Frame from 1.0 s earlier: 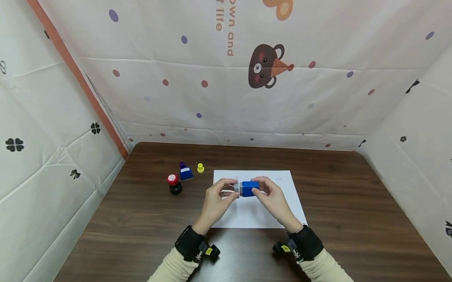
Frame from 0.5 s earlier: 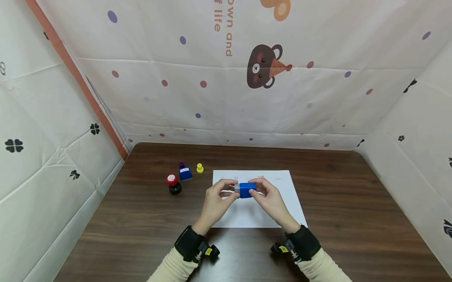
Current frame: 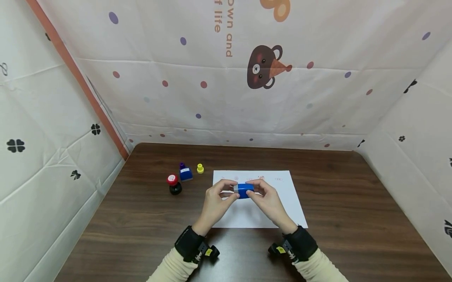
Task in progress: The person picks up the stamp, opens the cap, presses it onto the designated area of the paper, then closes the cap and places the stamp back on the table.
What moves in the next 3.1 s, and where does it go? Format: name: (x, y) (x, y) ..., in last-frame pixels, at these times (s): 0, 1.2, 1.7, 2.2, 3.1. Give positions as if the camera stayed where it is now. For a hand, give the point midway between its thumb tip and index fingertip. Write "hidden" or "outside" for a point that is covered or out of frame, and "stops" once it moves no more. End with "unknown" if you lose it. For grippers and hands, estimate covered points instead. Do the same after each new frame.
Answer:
blue rectangular stamp: (245, 190) (239, 191) (236, 191) (216, 185) (201, 183)
left hand: (240, 190) (239, 194) (236, 194) (214, 186) (198, 184)
right hand: (248, 190) (238, 189) (235, 191) (240, 191) (253, 193)

